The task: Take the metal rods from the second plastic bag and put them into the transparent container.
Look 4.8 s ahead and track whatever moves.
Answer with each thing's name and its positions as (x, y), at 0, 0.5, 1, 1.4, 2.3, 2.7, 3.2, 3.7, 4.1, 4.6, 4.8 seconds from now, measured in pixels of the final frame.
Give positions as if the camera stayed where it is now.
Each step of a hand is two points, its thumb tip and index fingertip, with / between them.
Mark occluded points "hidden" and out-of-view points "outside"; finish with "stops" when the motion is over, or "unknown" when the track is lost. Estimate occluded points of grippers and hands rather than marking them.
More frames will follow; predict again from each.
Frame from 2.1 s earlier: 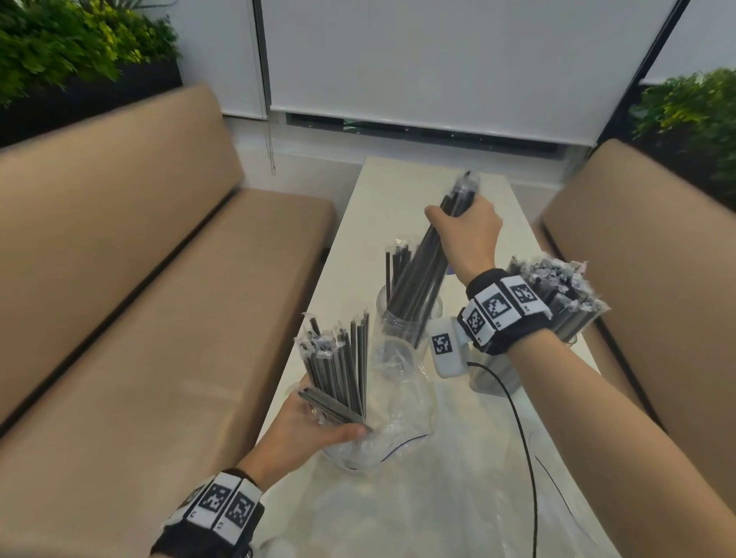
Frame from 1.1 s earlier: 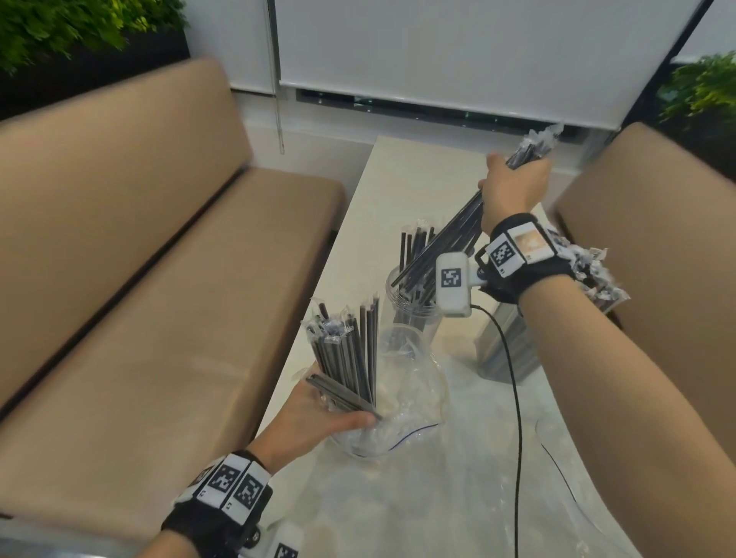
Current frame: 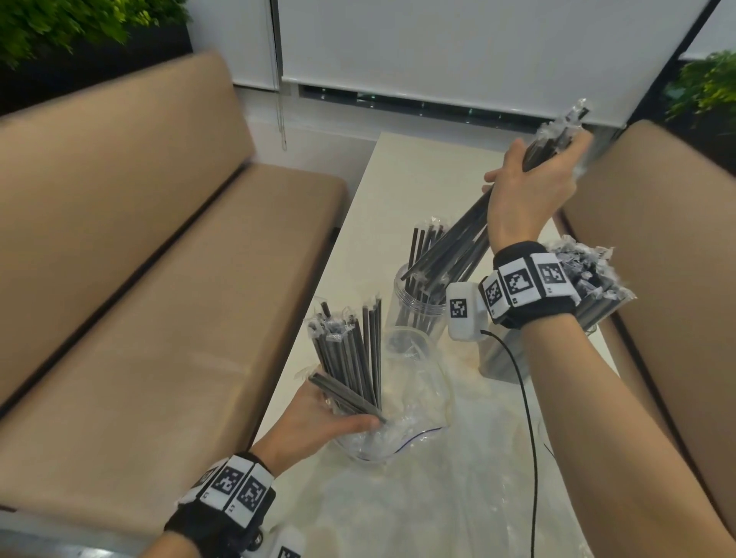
bundle of wrapped dark metal rods: (483, 216) (469, 227) (451, 256) (438, 264) (437, 281) (437, 281) (437, 281) hidden hidden hidden hidden
bundle of wrapped dark metal rods: (350, 359) (347, 360) (347, 360) (343, 359) (345, 359) (347, 359) (354, 352) (448, 280) (494, 195) (497, 201) (479, 238)
clear plastic zip bag: (403, 416) (401, 418) (400, 417) (397, 417) (396, 418) (400, 418) (390, 454) (388, 457) (435, 463) stops
single dark metal rod: hidden hidden (414, 285) (400, 298) (394, 258) (454, 224) hidden hidden hidden hidden hidden
left hand: (377, 423)/(365, 387) (377, 423)/(366, 392) (378, 426)/(370, 395) (376, 426)/(365, 388) (375, 424)/(364, 384) (376, 425)/(368, 388) (384, 418)/(375, 386) (398, 419)/(390, 373) (373, 367)/(379, 353) (466, 305)/(410, 249) (450, 312)/(416, 257)
right hand: (528, 143)/(554, 132) (504, 158)/(522, 152) (447, 229)/(459, 213) (415, 265)/(458, 223) (409, 274)/(410, 274) (424, 248)/(437, 251) (347, 400)/(369, 308) (437, 235)/(445, 230) (494, 143)/(530, 123) (506, 154)/(546, 140) (476, 201)/(507, 188)

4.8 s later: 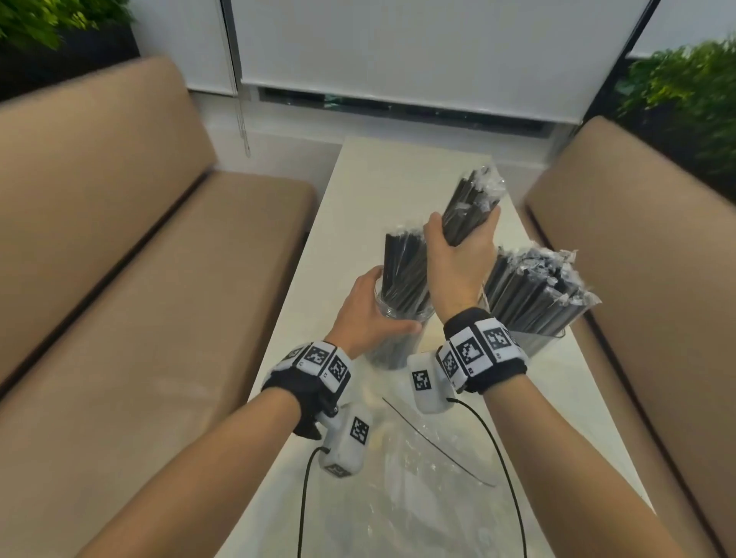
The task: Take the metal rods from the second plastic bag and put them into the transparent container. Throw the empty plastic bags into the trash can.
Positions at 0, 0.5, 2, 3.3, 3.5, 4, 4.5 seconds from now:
bundle of wrapped dark metal rods: (443, 247) (407, 274) (399, 271) (403, 286) stops
clear plastic zip bag: (420, 483) (420, 483) (420, 483) (420, 483) (420, 483) (420, 483) (380, 438)
clear plastic zip bag: outside outside outside outside outside outside (413, 446)
left hand: (419, 325)/(381, 268) (424, 326)/(392, 273) (419, 324)/(389, 273) (388, 359)/(397, 333) (434, 420)/(451, 402) (592, 543)/(570, 415) (361, 422)/(333, 337)
right hand: (436, 210)/(467, 195) (396, 238)/(449, 178) (379, 258)/(412, 202) (593, 432)/(598, 394) (542, 525)/(585, 454) outside (419, 456)/(470, 400)

